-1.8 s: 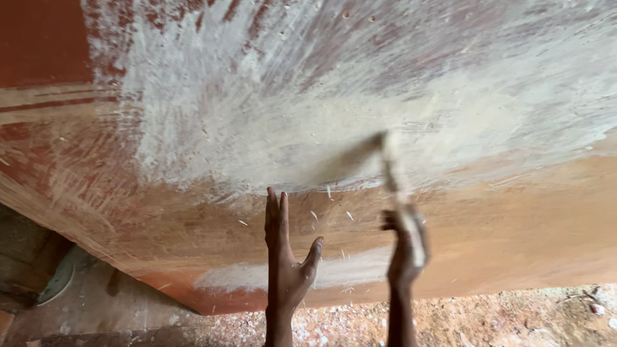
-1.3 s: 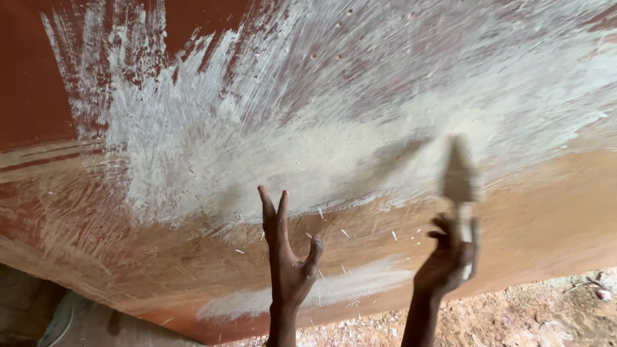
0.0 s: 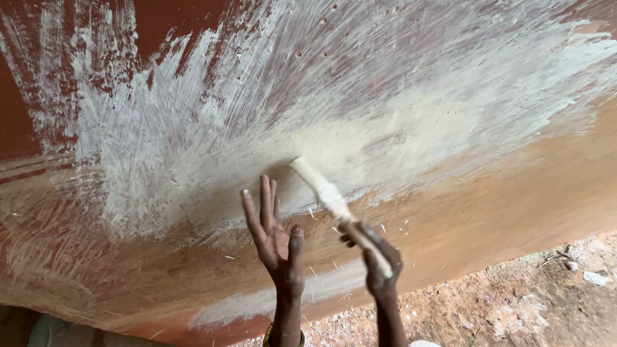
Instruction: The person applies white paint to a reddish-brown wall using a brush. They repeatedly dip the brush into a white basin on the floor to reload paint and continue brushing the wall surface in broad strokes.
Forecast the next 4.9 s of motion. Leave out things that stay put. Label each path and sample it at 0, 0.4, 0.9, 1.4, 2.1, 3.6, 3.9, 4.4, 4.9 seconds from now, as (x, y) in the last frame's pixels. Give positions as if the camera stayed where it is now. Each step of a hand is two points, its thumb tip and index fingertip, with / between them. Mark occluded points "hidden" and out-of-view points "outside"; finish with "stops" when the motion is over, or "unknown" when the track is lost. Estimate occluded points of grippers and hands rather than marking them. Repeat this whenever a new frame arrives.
paint-covered paintbrush: (338, 208) (484, 175) (366, 198) (370, 199) (469, 194) (461, 194) (439, 185) (356, 200) (374, 187)
left hand: (298, 224)/(241, 191) (304, 232)/(266, 188) (283, 233)/(262, 195) (273, 229)/(251, 193) (275, 231)/(253, 194) (335, 220)/(313, 187) (320, 225)/(296, 191) (278, 225)/(250, 190) (269, 225)/(242, 197)
right hand: (371, 250)/(363, 228) (480, 227)/(486, 200) (397, 242)/(390, 225) (383, 242)/(380, 224) (473, 239)/(481, 216) (486, 239)/(476, 216) (456, 225)/(450, 204) (379, 237)/(375, 222) (390, 225)/(388, 208)

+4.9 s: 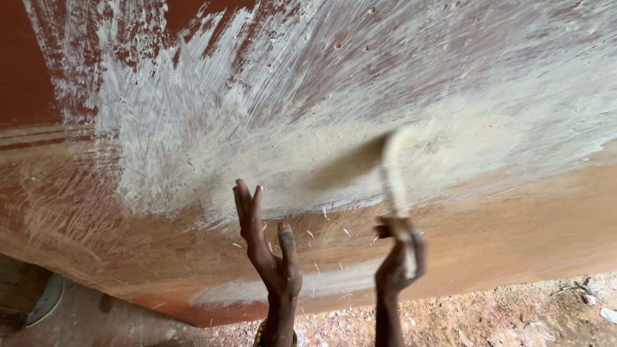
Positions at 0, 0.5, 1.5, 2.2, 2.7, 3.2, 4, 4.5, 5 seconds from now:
paint-covered paintbrush: (395, 195) (432, 201) (452, 196) (382, 203) (402, 206) (492, 201) (433, 205) (426, 198) (450, 200)
left hand: (282, 222)/(257, 190) (300, 222)/(290, 193) (300, 217)/(268, 188) (288, 229)/(258, 201) (303, 227)/(279, 196) (297, 227)/(272, 194) (294, 225)/(272, 193) (273, 224)/(250, 193) (277, 221)/(260, 190)
right hand: (408, 238)/(408, 219) (442, 246)/(445, 224) (444, 235)/(451, 218) (387, 247)/(387, 234) (411, 257)/(422, 245) (500, 254)/(499, 223) (446, 251)/(443, 226) (431, 246)/(433, 220) (455, 253)/(457, 224)

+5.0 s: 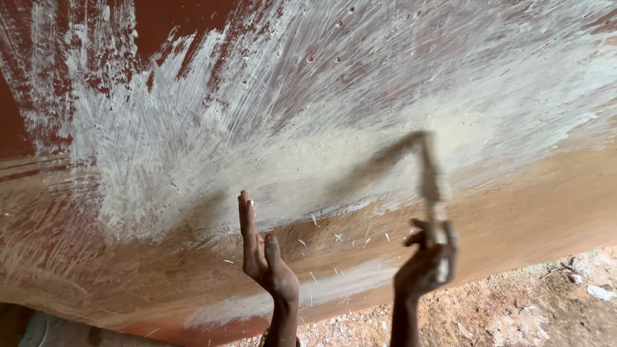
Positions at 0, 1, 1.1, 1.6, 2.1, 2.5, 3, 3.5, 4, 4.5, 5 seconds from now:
paint-covered paintbrush: (434, 197) (492, 203) (453, 195) (397, 200) (409, 200) (407, 201) (362, 208) (478, 196) (374, 203) (402, 199) (465, 192)
left hand: (267, 234)/(247, 204) (284, 232)/(276, 200) (283, 231)/(274, 200) (272, 239)/(262, 208) (274, 237)/(283, 217) (271, 239)/(281, 218) (276, 236)/(277, 210) (278, 240)/(284, 210) (291, 244)/(291, 207) (309, 250)/(299, 215) (281, 265)/(266, 233)
right hand: (443, 248)/(442, 219) (496, 248)/(494, 223) (469, 247)/(462, 219) (415, 243)/(412, 221) (421, 243)/(421, 220) (413, 243)/(419, 229) (380, 255)/(382, 236) (482, 241)/(488, 216) (398, 241)/(398, 224) (423, 238)/(426, 221) (493, 241)/(480, 210)

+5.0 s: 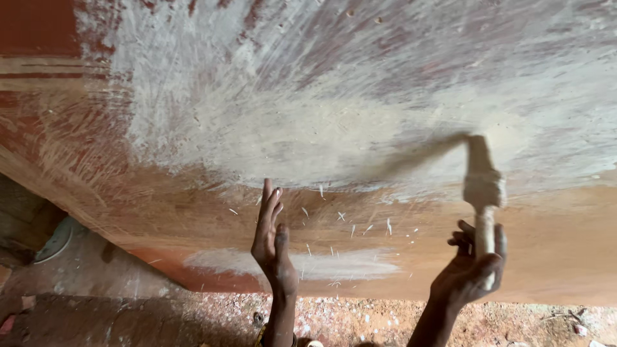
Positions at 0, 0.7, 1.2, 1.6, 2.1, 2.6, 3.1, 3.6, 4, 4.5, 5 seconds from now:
paint-covered paintbrush: (484, 202) (361, 200) (430, 204) (418, 202) (384, 199) (509, 216) (387, 197) (400, 200) (499, 219) (342, 208) (473, 193)
left hand: (279, 222)/(273, 191) (250, 206)/(239, 175) (256, 202)/(246, 168) (288, 199)/(286, 164) (295, 202)/(288, 160) (266, 196)/(255, 160) (272, 199)/(261, 162) (271, 207)/(260, 168) (283, 211)/(284, 175) (273, 203)/(275, 171) (274, 188)/(288, 164)
right hand: (498, 257)/(495, 225) (376, 242)/(378, 223) (428, 255)/(438, 225) (420, 242)/(429, 221) (396, 239)/(403, 220) (498, 263)/(510, 241) (388, 229)/(386, 219) (405, 235)/(407, 219) (491, 267)/(503, 247) (369, 252)/(363, 233) (471, 235)/(476, 220)

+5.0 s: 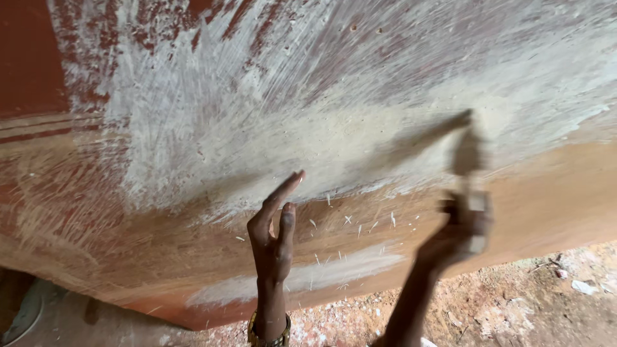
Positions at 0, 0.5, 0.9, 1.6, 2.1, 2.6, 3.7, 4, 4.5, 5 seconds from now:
paint-covered paintbrush: (468, 172) (467, 177) (401, 197) (415, 190) (511, 185) (385, 194) (481, 189) (392, 197) (475, 190) (429, 190)
left hand: (289, 206)/(295, 179) (316, 216)/(309, 182) (329, 217)/(324, 183) (325, 218)/(312, 178) (328, 219)/(319, 179) (330, 209)/(311, 174) (303, 220)/(300, 184) (313, 219)/(311, 184) (311, 219)/(301, 182) (315, 219)/(305, 183)
right hand: (476, 211)/(475, 196) (495, 222)/(485, 202) (428, 236)/(422, 220) (432, 225)/(428, 208) (517, 229)/(517, 209) (418, 233)/(410, 213) (490, 235)/(487, 210) (423, 241)/(415, 215) (483, 239)/(480, 208) (450, 232)/(448, 207)

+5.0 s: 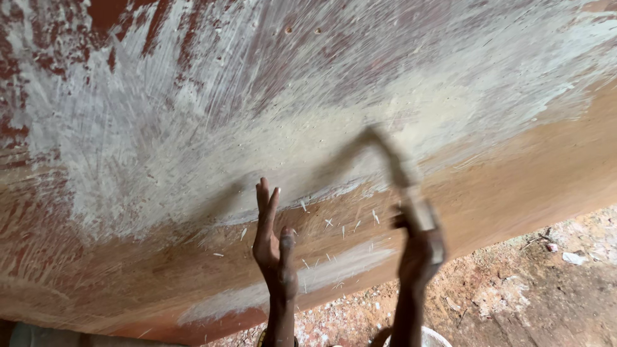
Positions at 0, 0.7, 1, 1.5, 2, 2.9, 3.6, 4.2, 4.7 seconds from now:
paint-covered paintbrush: (405, 183) (386, 172) (475, 167) (398, 169) (358, 174) (386, 180) (352, 200) (379, 185) (450, 151)
left hand: (285, 229)/(273, 191) (297, 184)/(273, 149) (293, 185)/(272, 148) (283, 185)/(264, 148) (279, 173)/(258, 135) (278, 188)/(258, 153) (269, 214)/(251, 183) (278, 194)/(265, 167) (271, 200)/(258, 170)
right hand: (428, 224)/(426, 199) (414, 221)/(408, 190) (476, 217)/(483, 187) (410, 201)/(415, 177) (389, 223)/(383, 195) (418, 226)/(413, 199) (386, 247)/(377, 220) (404, 234)/(400, 202) (458, 201)/(463, 177)

